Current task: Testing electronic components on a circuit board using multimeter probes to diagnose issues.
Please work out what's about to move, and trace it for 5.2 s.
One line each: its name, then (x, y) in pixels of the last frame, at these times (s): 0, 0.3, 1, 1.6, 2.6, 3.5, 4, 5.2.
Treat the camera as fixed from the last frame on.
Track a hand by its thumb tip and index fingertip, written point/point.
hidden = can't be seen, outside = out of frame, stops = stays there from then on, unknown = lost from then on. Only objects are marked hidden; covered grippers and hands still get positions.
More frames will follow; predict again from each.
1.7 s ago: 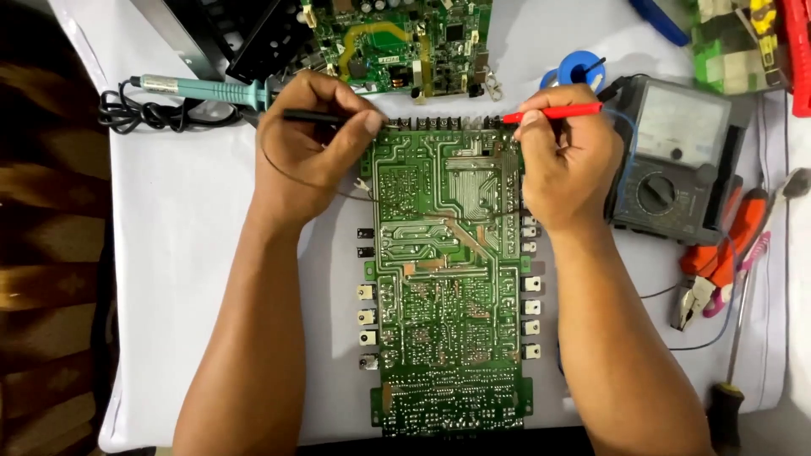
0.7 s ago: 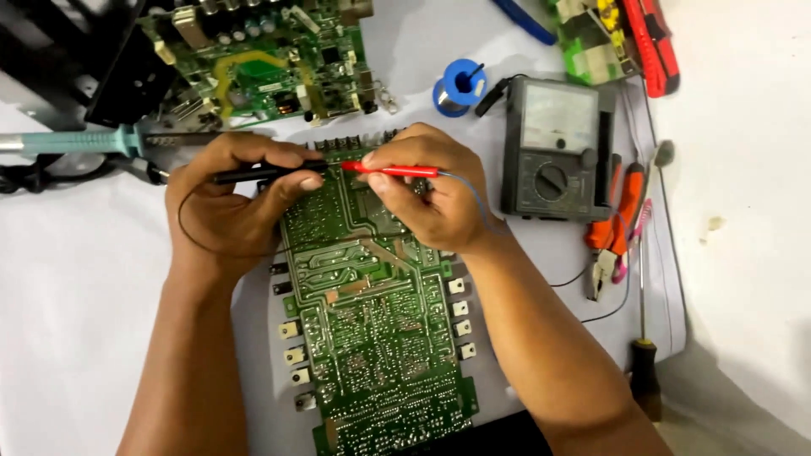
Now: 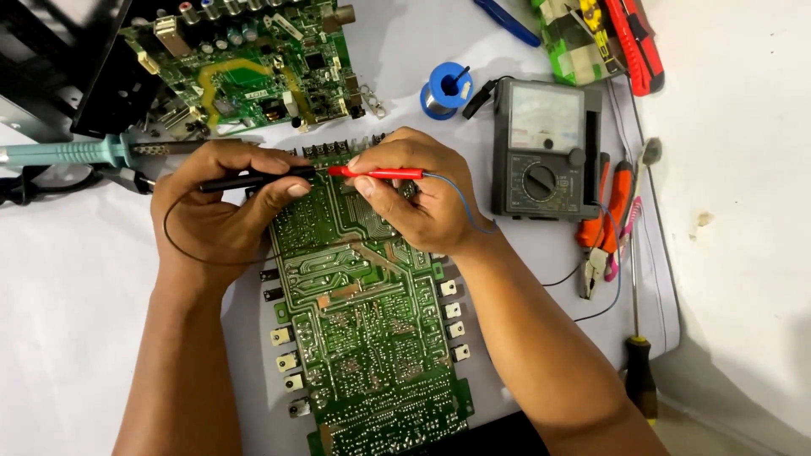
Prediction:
black multimeter probe: (255, 180) (258, 186) (261, 200) (242, 204) (211, 173) stops
red multimeter probe: (376, 172) (377, 173) (381, 177) (375, 178) (341, 159) stops
left hand: (305, 184)/(280, 170) (311, 185)/(291, 172) (319, 195)/(300, 183) (321, 204)/(290, 190) (287, 184)/(253, 173) stops
right hand: (366, 177)/(354, 167) (366, 177)/(354, 167) (366, 184)/(357, 171) (362, 190)/(357, 171) (423, 345)/(373, 312) (586, 160)/(591, 152) (578, 163)/(584, 152) (580, 164)/(584, 150)

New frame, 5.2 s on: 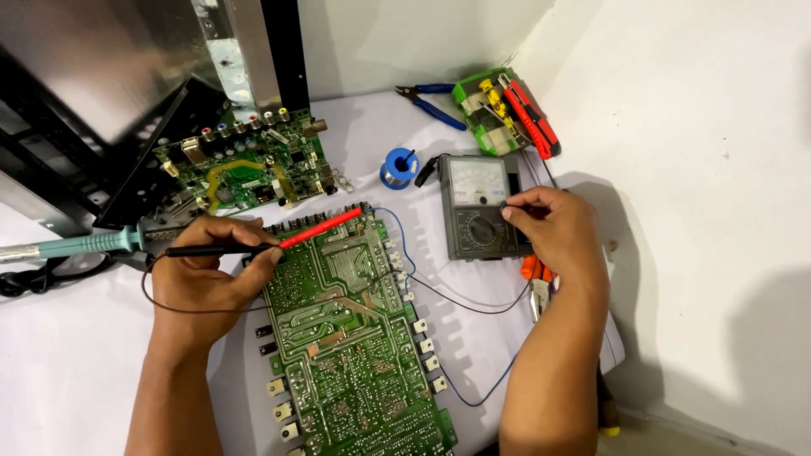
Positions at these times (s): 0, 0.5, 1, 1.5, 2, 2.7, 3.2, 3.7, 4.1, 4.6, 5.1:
black multimeter probe: (215, 250) (181, 247) (220, 254) (234, 256) (199, 253) (267, 272) (184, 240) (136, 247) (160, 249) (142, 247) (41, 265)
red multimeter probe: (321, 227) (301, 215) (338, 228) (347, 238) (321, 223) (372, 279) (524, 207) (471, 223) (573, 190) (557, 211) (487, 208)
left hand: (277, 251)/(253, 245) (257, 243)/(218, 235) (289, 253)/(259, 246) (300, 258)/(272, 248) (275, 254)/(240, 245) (322, 312)/(298, 284) (249, 247)/(219, 236) (174, 231)/(149, 229) (209, 228)/(189, 224) (189, 229)/(171, 228) (79, 239)/(63, 239)
right hand: (507, 212)/(508, 201) (542, 240)/(524, 226) (427, 280)/(425, 284) (419, 289)/(433, 280) (437, 257)/(451, 245) (441, 314)/(398, 278) (521, 222)/(497, 202) (481, 224)/(459, 213) (613, 210)/(593, 191) (570, 258)/(557, 216) (503, 223)/(448, 220)

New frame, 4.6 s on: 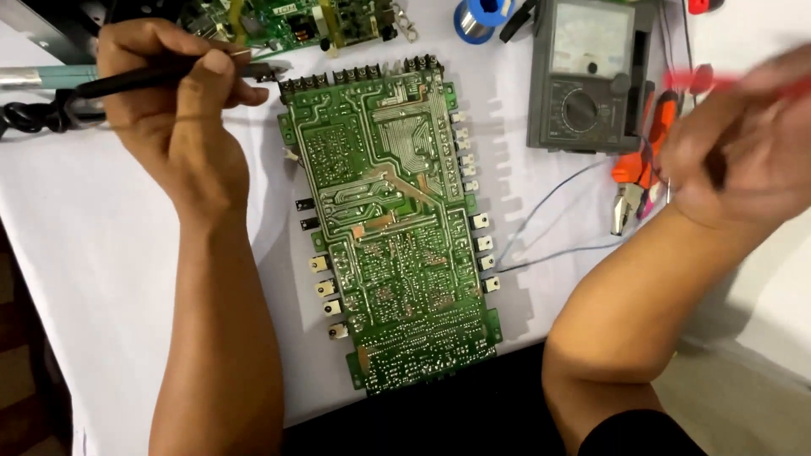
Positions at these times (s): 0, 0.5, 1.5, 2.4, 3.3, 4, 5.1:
black multimeter probe: (150, 76) (27, 86) (63, 57) (163, 63) (217, 73) (226, 74) (221, 60)
red multimeter probe: (732, 82) (636, 62) (682, 9) (506, 62) (487, 45) (473, 49) (478, 54)
left hand: (209, 58)/(185, 53) (67, 54)/(46, 52) (110, 19)/(108, 13) (219, 48)/(208, 34) (264, 79)/(256, 70) (264, 87)/(258, 75) (261, 74)/(259, 62)
right hand: (722, 158)/(733, 89) (664, 86)/(561, 83) (691, 26)/outside (508, 59)/(495, 41) (478, 46)/(470, 40) (470, 43)/(461, 43) (477, 46)/(465, 52)

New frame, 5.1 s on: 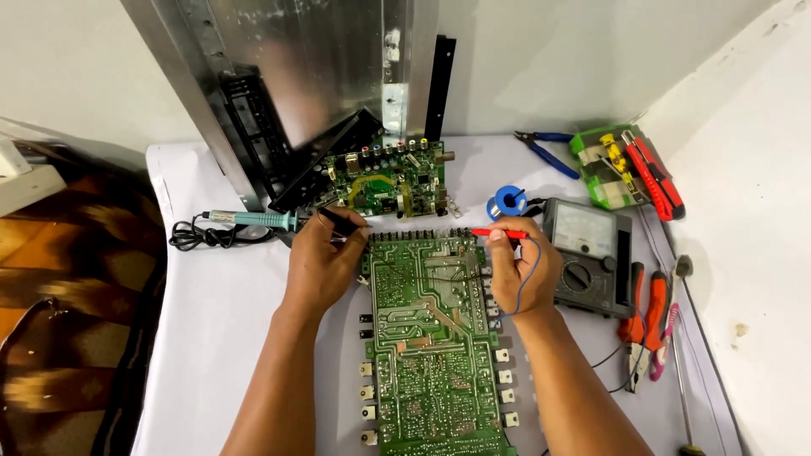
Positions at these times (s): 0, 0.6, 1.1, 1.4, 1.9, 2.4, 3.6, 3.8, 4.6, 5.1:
black multimeter probe: (340, 220) (345, 220) (345, 221) (350, 222) (386, 211) hidden (354, 229) (341, 223) stops
left hand: (360, 230)/(360, 224) (362, 227)/(364, 220) (363, 228)/(362, 217) (367, 231)/(364, 218) (390, 224)/(392, 207) (383, 241)/(378, 222) (371, 236)/(366, 229) (364, 230)/(360, 226) stops

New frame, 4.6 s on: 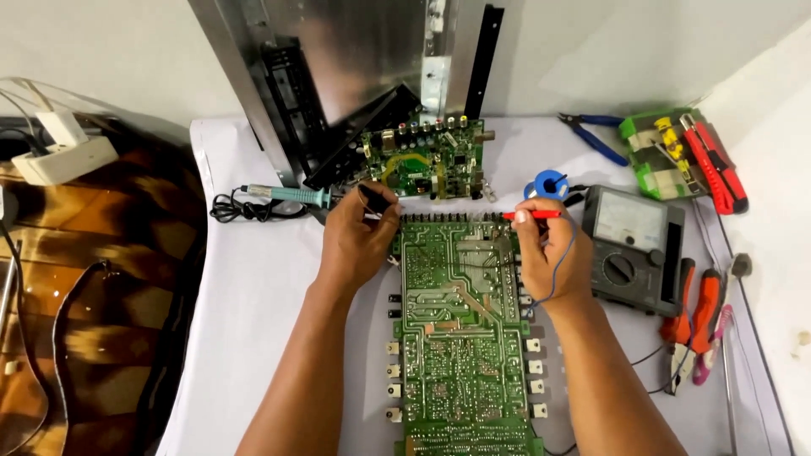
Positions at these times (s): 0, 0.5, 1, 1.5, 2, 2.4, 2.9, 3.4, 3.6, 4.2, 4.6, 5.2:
red multimeter probe: (532, 215) (532, 216) (531, 215) (533, 217) (532, 216) (534, 217) (536, 222) (514, 232) (506, 236) (495, 237) stops
right hand: (520, 215)/(517, 213) (521, 214)/(518, 213) (523, 211)/(518, 211) (524, 211)/(519, 210) (524, 211)/(517, 211) (523, 212)/(518, 211) (526, 214)/(520, 213) (506, 228)/(500, 226) (499, 233)/(493, 230) (488, 236)/(481, 230) stops

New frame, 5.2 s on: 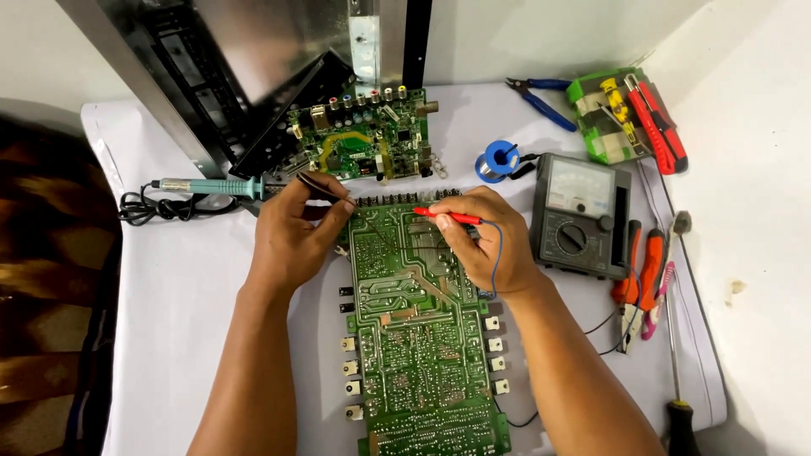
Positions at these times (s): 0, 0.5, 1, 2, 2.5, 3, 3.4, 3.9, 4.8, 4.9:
black multimeter probe: (322, 189) (322, 188) (321, 190) (310, 183) (310, 183) (310, 182) (311, 182) (309, 181) (343, 204) (343, 203)
red multimeter probe: (447, 217) (448, 215) (448, 216) (449, 216) (448, 216) (448, 217) (448, 221) (442, 224) (476, 204) (469, 209)
left hand: (346, 204)/(342, 195) (346, 204)/(342, 196) (348, 203)/(343, 195) (336, 197)/(330, 190) (335, 195)/(330, 187) (336, 196)/(330, 188) (335, 196)/(330, 188) (337, 195)/(330, 186) (374, 210)/(364, 199) (374, 211)/(364, 200)
right hand: (444, 214)/(434, 208) (443, 214)/(434, 209) (444, 214)/(434, 210) (442, 214)/(433, 209) (440, 215)/(432, 210) (440, 216)/(436, 210) (439, 220)/(437, 214) (438, 224)/(430, 218) (467, 201)/(470, 197) (461, 204)/(463, 200)

